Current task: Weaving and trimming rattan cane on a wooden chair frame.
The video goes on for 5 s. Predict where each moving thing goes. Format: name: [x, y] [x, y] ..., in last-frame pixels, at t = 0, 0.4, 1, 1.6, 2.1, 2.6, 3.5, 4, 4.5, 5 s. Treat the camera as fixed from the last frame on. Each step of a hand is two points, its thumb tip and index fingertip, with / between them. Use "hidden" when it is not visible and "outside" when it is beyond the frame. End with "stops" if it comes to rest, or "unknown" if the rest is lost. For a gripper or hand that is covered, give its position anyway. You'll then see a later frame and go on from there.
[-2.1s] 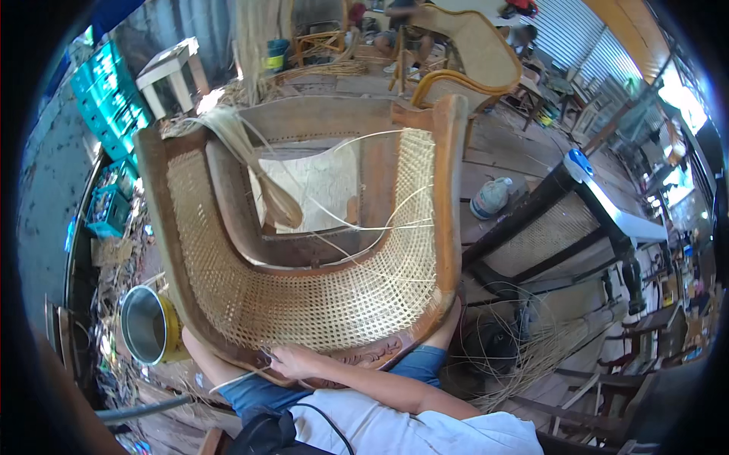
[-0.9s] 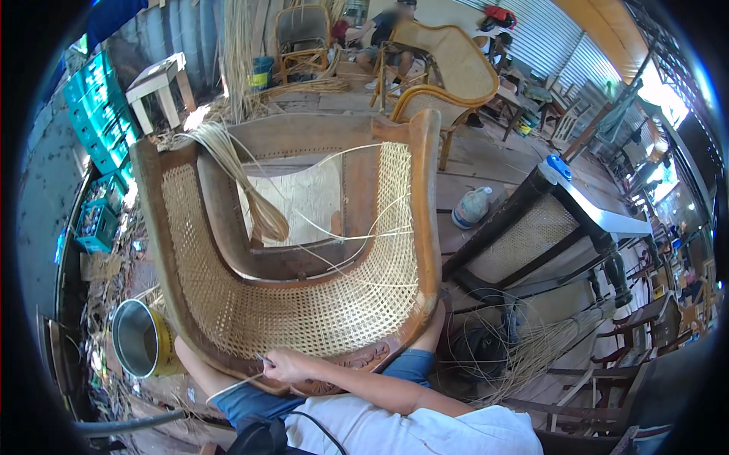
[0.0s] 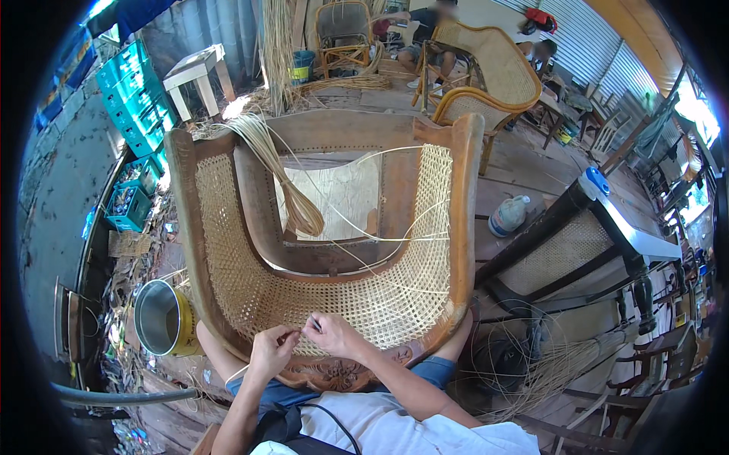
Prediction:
small metal weaving tool: [316, 324] [311, 334] [313, 333] [313, 334] [309, 342] [305, 342] [294, 317] [252, 333] stops
single rattan cane strand: [245, 370] [245, 373] [94, 361] [292, 341] [243, 381] [245, 380] [157, 312] [174, 326] [240, 331] [186, 335]
right hand: [305, 330]/[313, 331] [304, 336]/[310, 335] [298, 343]/[311, 336] [296, 341]/[299, 341] [301, 345]/[308, 342] [301, 344]/[308, 343] [295, 327]/[299, 326] [255, 338]/[260, 337] [257, 338]/[260, 338] [250, 340]/[255, 339]

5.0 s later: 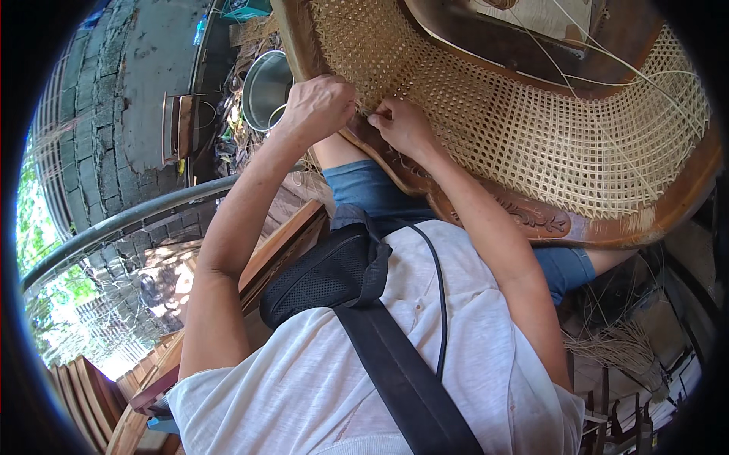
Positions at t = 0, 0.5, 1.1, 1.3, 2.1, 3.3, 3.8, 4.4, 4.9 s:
small metal weaving tool: [376, 113] [374, 111] [380, 113] [380, 111] [378, 103] [386, 100] hidden hidden hidden
single rattan cane strand: [278, 109] [282, 102] [284, 102] [355, 103] [288, 109] [369, 106] [299, 125] [423, 84] [389, 98]
left hand: [347, 101]/[340, 101] [345, 100]/[341, 99] [343, 102]/[342, 98] [346, 92]/[340, 91] [353, 103]/[346, 103] [364, 88]/[358, 85] [367, 96]/[359, 96] [406, 93]/[408, 89] [379, 88]/[372, 85]
right hand: [373, 117]/[381, 116] [371, 116]/[380, 115] [381, 120]/[388, 118] [382, 117]/[388, 117] [378, 104]/[383, 103] [390, 103]/[394, 102] [381, 106]/[390, 101] [439, 89]/[461, 96] [402, 102]/[408, 99]

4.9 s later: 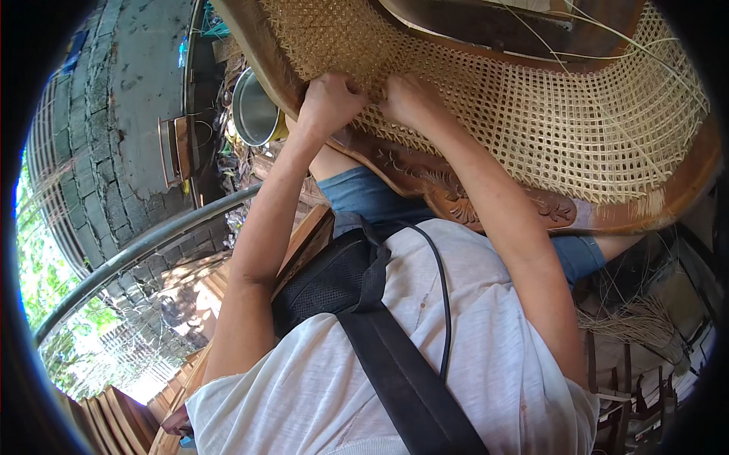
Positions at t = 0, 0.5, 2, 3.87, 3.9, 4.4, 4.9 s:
small metal weaving tool: hidden [381, 99] [392, 92] [483, 58] [492, 51] [515, 34] [527, 99]
single rattan cane strand: [374, 100] [370, 103] [301, 131] [411, 94] [418, 84] [418, 81] [315, 131]
left hand: [361, 92]/[355, 89] [356, 95]/[353, 91] [371, 97]/[367, 92] [338, 127]/[327, 136] [335, 128]/[323, 138] [319, 123]/[316, 124] [324, 122]/[320, 120]
right hand: [388, 103]/[395, 98] [386, 104]/[392, 96] [394, 94]/[408, 93] [496, 59]/[498, 52] [492, 56]/[495, 50] [508, 34]/[512, 36] [514, 104]/[516, 103]

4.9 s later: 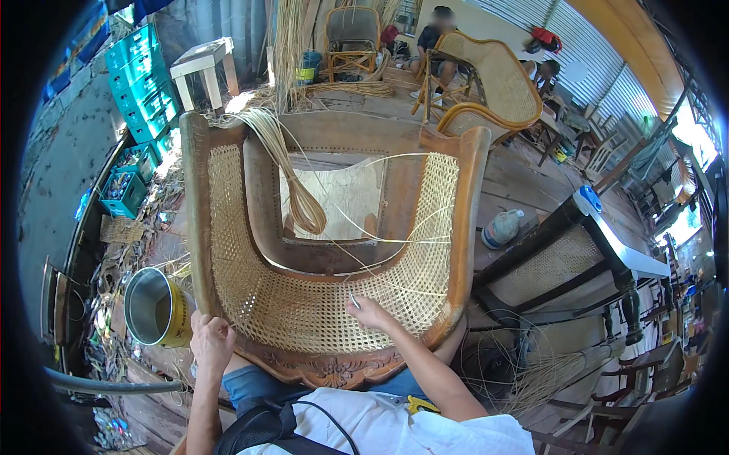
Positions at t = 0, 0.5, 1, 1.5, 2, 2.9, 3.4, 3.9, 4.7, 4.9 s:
small metal weaving tool: [354, 301] [353, 325] [349, 329] [493, 257] hidden hidden hidden [451, 321] [369, 349] [368, 350]
single rattan cane strand: [245, 323] [241, 322] [213, 334] [210, 320] [210, 320] [210, 320] [210, 320] [210, 320] [209, 319] [253, 314]
left hand: [227, 329]/[223, 327] [226, 326]/[224, 326] [167, 324]/[170, 330] [182, 256]/[162, 235] [201, 231]/[183, 219] [201, 219]/[186, 211] [181, 199]/[146, 182] [173, 200]/[166, 174] [290, 306]/[288, 305] [307, 303]/[305, 301]
right hand: [346, 308]/[348, 307] [346, 332]/[343, 330] [340, 336]/[339, 335] [465, 257]/[469, 249] [449, 265]/[468, 269] [452, 287]/[470, 292] [452, 292]/[469, 290] [424, 322]/[429, 306] [363, 356]/[364, 355] [363, 357]/[366, 358]

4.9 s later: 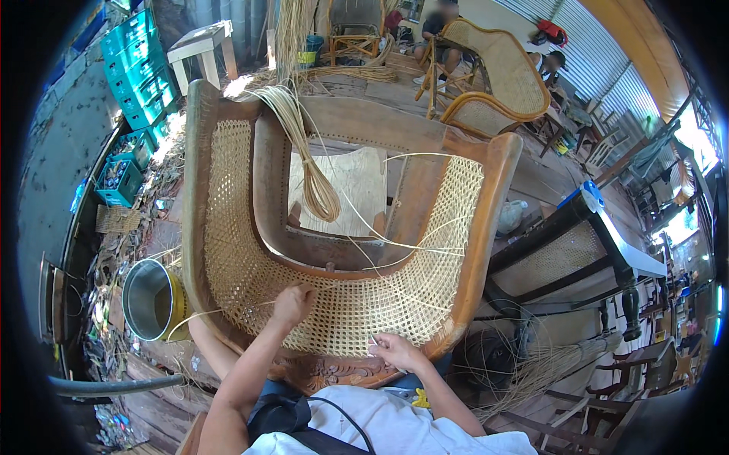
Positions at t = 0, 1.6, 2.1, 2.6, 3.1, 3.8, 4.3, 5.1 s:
small metal weaving tool: [376, 341] hidden hidden [277, 304] [263, 303] stops
single rattan cane strand: [256, 305] [212, 310] [280, 262] [183, 318] stops
left hand: [313, 293]/[311, 291] [285, 293]/[283, 293] [276, 263]/[274, 265] [245, 284]/[238, 285] stops
right hand: [371, 349]/[373, 350] [664, 298]/[670, 272] [305, 303]/[303, 297] [281, 306]/[282, 304] [265, 305]/[271, 303] [265, 306]/[268, 307] [269, 302]/[270, 300] [268, 302]/[270, 295]

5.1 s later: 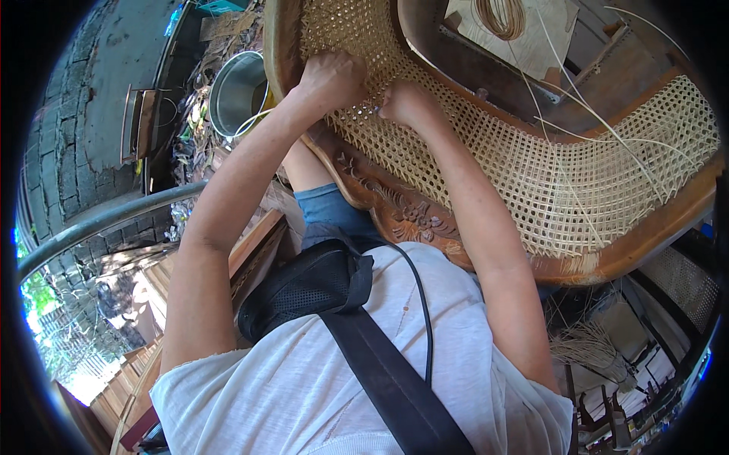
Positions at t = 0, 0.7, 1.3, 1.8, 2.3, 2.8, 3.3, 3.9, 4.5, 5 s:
small metal weaving tool: [378, 109] [377, 107] [377, 105] [438, 87] [427, 97] [431, 85] hidden hidden [496, 92] [508, 94]
single rattan cane strand: [259, 115] [270, 112] [280, 110] [403, 93] [399, 98] [387, 107] [391, 110] [409, 105] [425, 102] [445, 98]
left hand: [358, 83]/[352, 79] [352, 99]/[349, 91] [353, 68]/[361, 71] [408, 103]/[399, 105] [392, 100]/[385, 97] [361, 110]/[357, 106] [355, 113]/[356, 110] [363, 123]/[360, 114] [371, 118]/[363, 112] [418, 105]/[413, 105]
right hand: [386, 111]/[392, 103] [384, 116]/[390, 106] [385, 120]/[389, 120] [433, 101]/[441, 102] [419, 104]/[428, 108] [432, 104]/[434, 96] [422, 111]/[424, 104] [453, 105]/[459, 103] [493, 100]/[500, 101] [498, 100]/[508, 102]

